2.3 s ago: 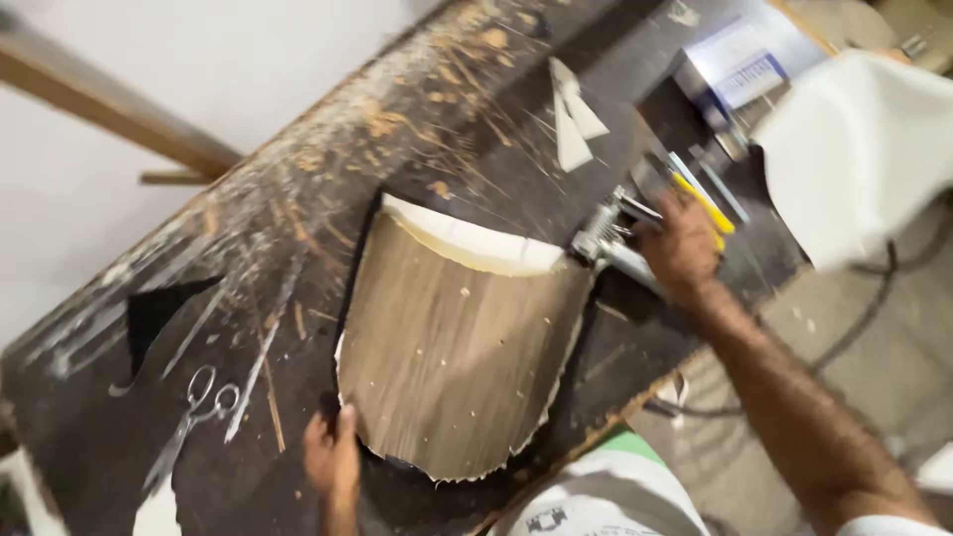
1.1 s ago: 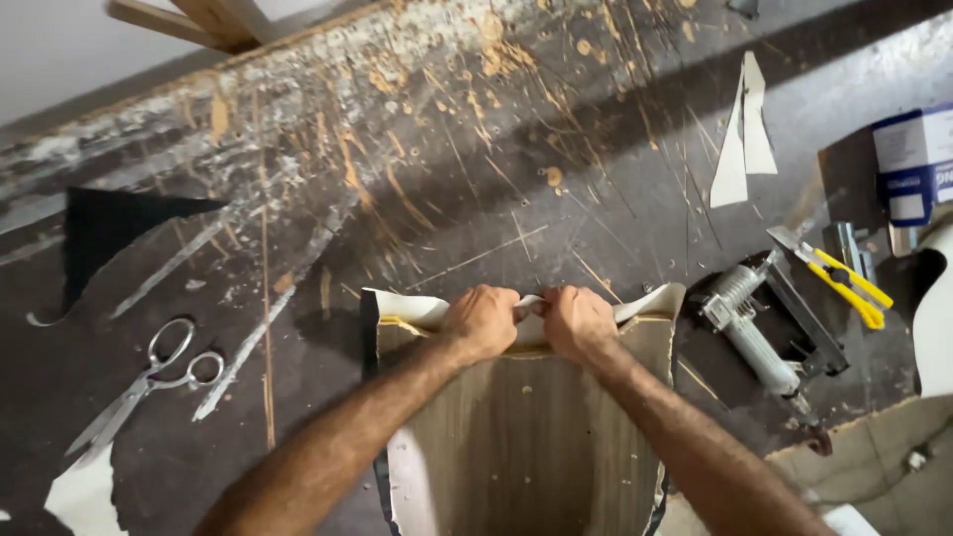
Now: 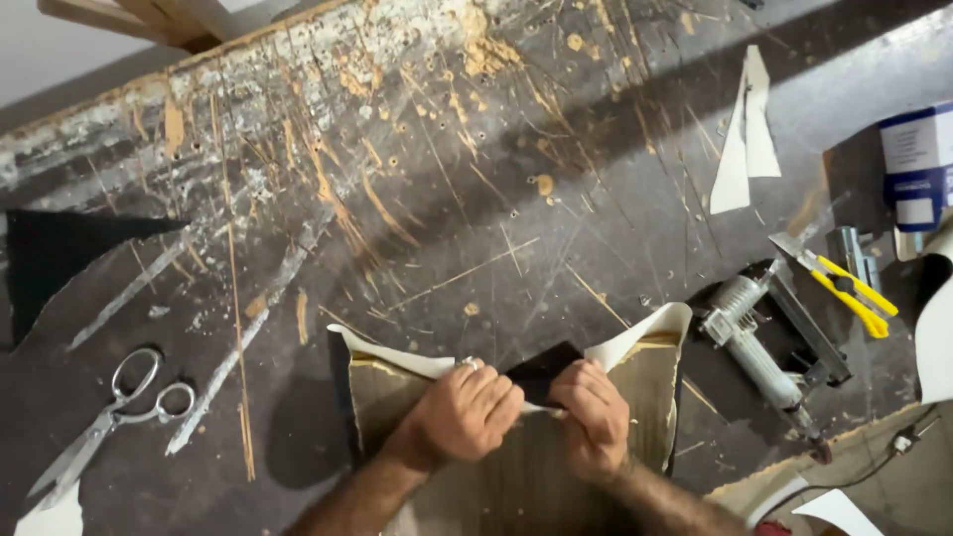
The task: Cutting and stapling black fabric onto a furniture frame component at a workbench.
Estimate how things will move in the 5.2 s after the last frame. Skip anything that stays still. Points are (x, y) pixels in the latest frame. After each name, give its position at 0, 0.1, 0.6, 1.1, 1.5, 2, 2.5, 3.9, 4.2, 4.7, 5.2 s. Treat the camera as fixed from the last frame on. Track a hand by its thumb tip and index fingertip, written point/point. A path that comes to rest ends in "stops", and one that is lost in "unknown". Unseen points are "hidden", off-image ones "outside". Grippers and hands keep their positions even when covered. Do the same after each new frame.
curved wooden chair panel with black fabric cover: (514, 454) (508, 462) (511, 474) (508, 481) (507, 471) (488, 470) (472, 468) (506, 482) (507, 478) (536, 428) (547, 420)
pneumatic staple gun: (767, 342) (767, 342) (767, 342) (767, 342) (762, 329) (641, 443) (570, 485) (761, 349) stops
left hand: (517, 401)/(511, 399) (508, 408)/(502, 408) (498, 420)/(503, 410) (588, 491)/(540, 414) (590, 490)/(542, 412) (576, 495)/(537, 415) (584, 492)/(540, 410) (596, 479)/(537, 421) (632, 336)/(614, 316) (616, 304)/(616, 309) (619, 295)/(626, 307)
right hand: (565, 401)/(554, 404) (560, 404)/(545, 401) (557, 423)/(534, 404) (554, 487)/(542, 411) (734, 375)/(783, 308) (639, 471)/(644, 459) (554, 498)/(574, 512) (617, 331)/(600, 320) (630, 310)/(631, 286) (658, 330)/(653, 311) (648, 318)/(641, 310)

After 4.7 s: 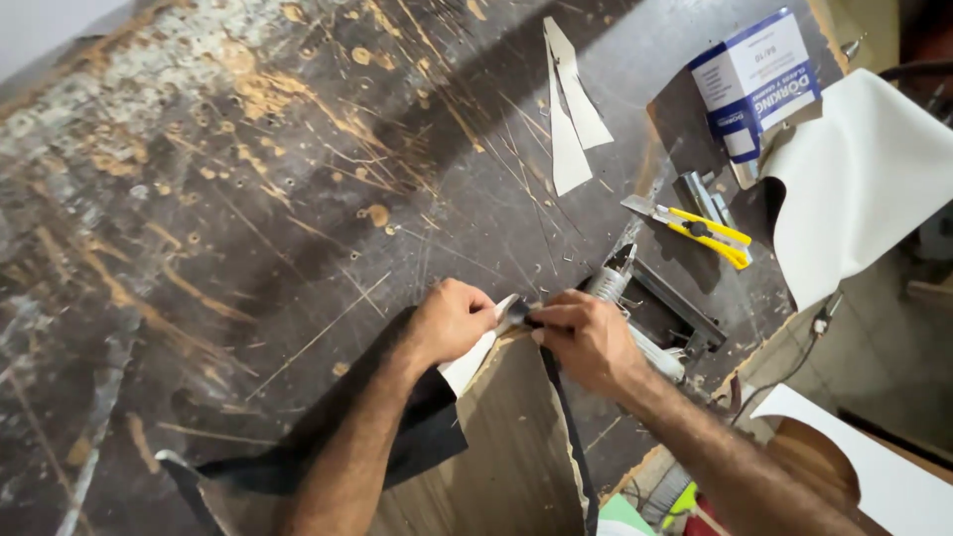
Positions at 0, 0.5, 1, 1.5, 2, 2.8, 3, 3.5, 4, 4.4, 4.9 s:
curved wooden chair panel with black fabric cover: (439, 476) (446, 466) (477, 427) (475, 452) (459, 456) (455, 463) (450, 468) (438, 486) (426, 489) (401, 487) (390, 483)
pneumatic staple gun: (648, 313) (648, 313) (648, 313) (648, 313) (648, 313) (624, 312) (634, 320) (616, 388) (583, 392) (654, 365) (630, 329)
left hand: (491, 317)/(496, 321) (489, 310)/(500, 319) (502, 316)/(492, 329) (498, 309)/(495, 321) (508, 325)/(473, 347) (489, 370)/(477, 377) (500, 354)/(483, 373) (506, 359)/(482, 370) (487, 369)/(477, 374) (480, 369)/(470, 356) (463, 355)/(455, 368)
right hand: (534, 334)/(526, 316) (522, 325)/(515, 318) (509, 334)/(521, 320) (520, 323)/(523, 310) (522, 332)/(523, 323) (590, 364)/(633, 301) (631, 363)/(647, 294) (607, 424)/(610, 411) (575, 434)/(575, 392) (644, 404)/(670, 415) (479, 343)/(470, 330)

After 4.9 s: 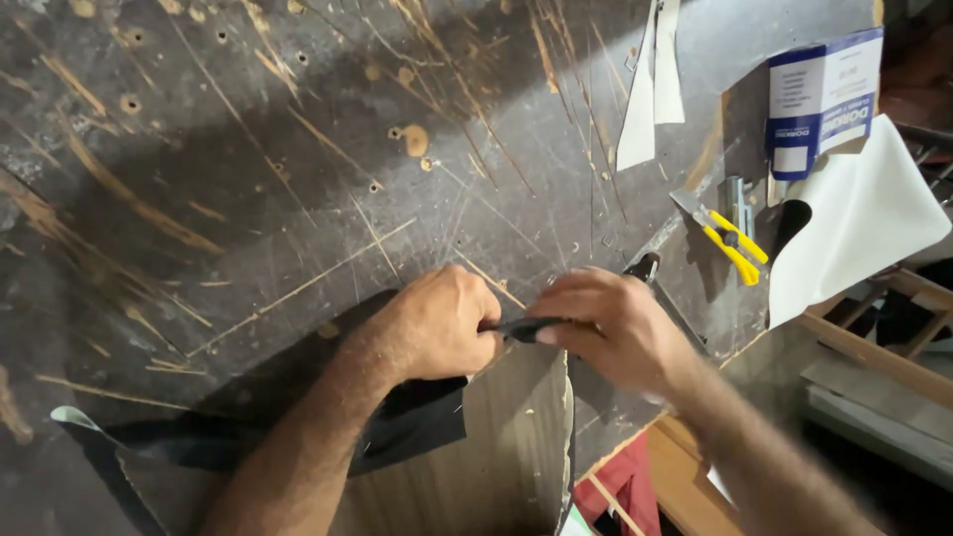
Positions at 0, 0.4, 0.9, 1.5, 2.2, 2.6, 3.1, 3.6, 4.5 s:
curved wooden chair panel with black fabric cover: (402, 484) (384, 484) (392, 482) (375, 490) (351, 504) (353, 497) (350, 509) (370, 497) (378, 483)
pneumatic staple gun: (655, 298) (655, 298) (655, 298) (655, 298) (655, 298) (655, 298) (655, 298) (636, 341) (633, 429)
left hand: (497, 335)/(482, 348) (487, 327)/(470, 337) (501, 343)/(479, 354) (546, 413)/(525, 421) (525, 400)/(508, 410) (508, 416)/(512, 412) (526, 448)/(543, 396) (569, 469)/(537, 392) (576, 460)/(547, 408)
right hand: (534, 330)/(521, 312) (516, 334)/(506, 316) (517, 333)/(500, 332) (530, 389)/(556, 428) (503, 356)/(552, 392) (515, 365)/(559, 401) (536, 393)/(554, 415) (622, 373)/(663, 327) (619, 454)/(630, 451)

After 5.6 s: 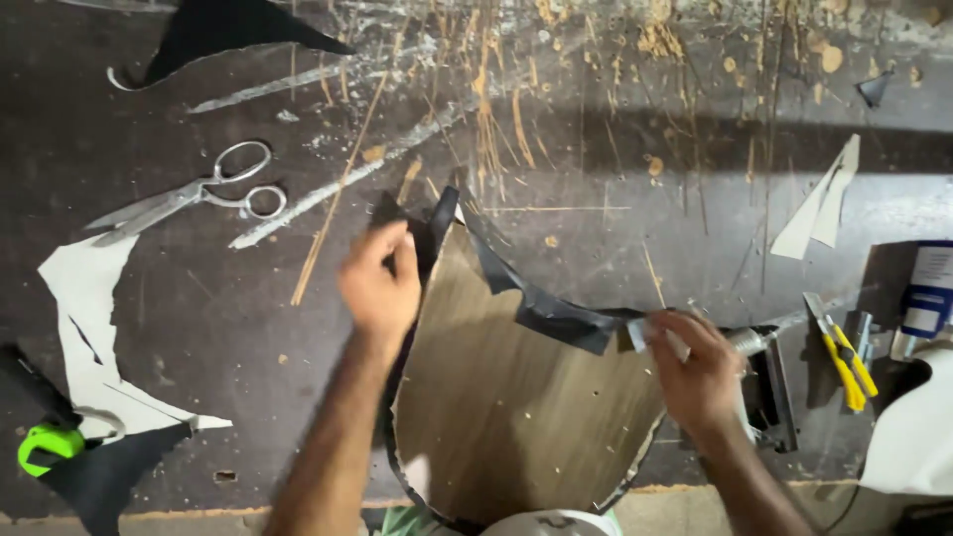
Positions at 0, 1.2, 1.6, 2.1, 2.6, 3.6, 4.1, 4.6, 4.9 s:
curved wooden chair panel with black fabric cover: (514, 384) (516, 338) (512, 334) (505, 328) (501, 318) (502, 331) (484, 339) (463, 344) (460, 358)
pneumatic staple gun: (762, 380) (762, 380) (762, 380) (762, 380) (762, 380) (762, 380) (756, 378) (662, 262) (507, 259)
left hand: (405, 235)/(405, 227) (459, 213)/(464, 217) (454, 200)/(453, 207) (462, 200)/(448, 225) (456, 193)/(467, 196) (452, 217)/(460, 216) (439, 221)/(448, 213) (436, 222)/(451, 213) (436, 227)/(459, 215)
right hand: (645, 328)/(647, 313) (471, 215)/(468, 221) (472, 211)/(470, 224) (479, 210)/(487, 229) (480, 198)/(475, 204) (564, 276)/(559, 259) (742, 398)/(782, 359) (638, 315)/(659, 327) (512, 254)/(517, 267)

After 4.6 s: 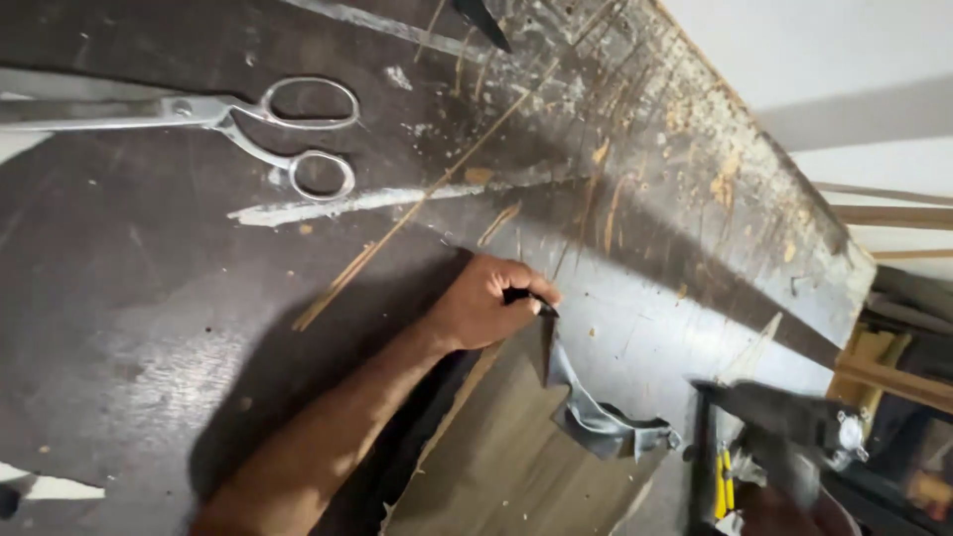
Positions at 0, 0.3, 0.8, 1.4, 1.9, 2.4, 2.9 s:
curved wooden chair panel with black fabric cover: (514, 454) (497, 468) (479, 473) (509, 474) (508, 468) (487, 462) (511, 470)
pneumatic staple gun: (774, 447) (636, 397) (611, 385) (681, 369) (640, 350) (640, 350) (638, 361)
left hand: (533, 304)/(557, 302) (526, 308)/(557, 304) (515, 309)/(562, 289) (539, 301)/(562, 293) (545, 314)/(565, 309) (537, 314)/(552, 329) (553, 326)/(562, 322)
right hand: (731, 486)/(765, 513) (660, 401)/(634, 401) (632, 388)/(619, 387) (666, 366)/(682, 367) (538, 366)/(570, 380) (538, 371)/(550, 373) (615, 373)/(663, 325)

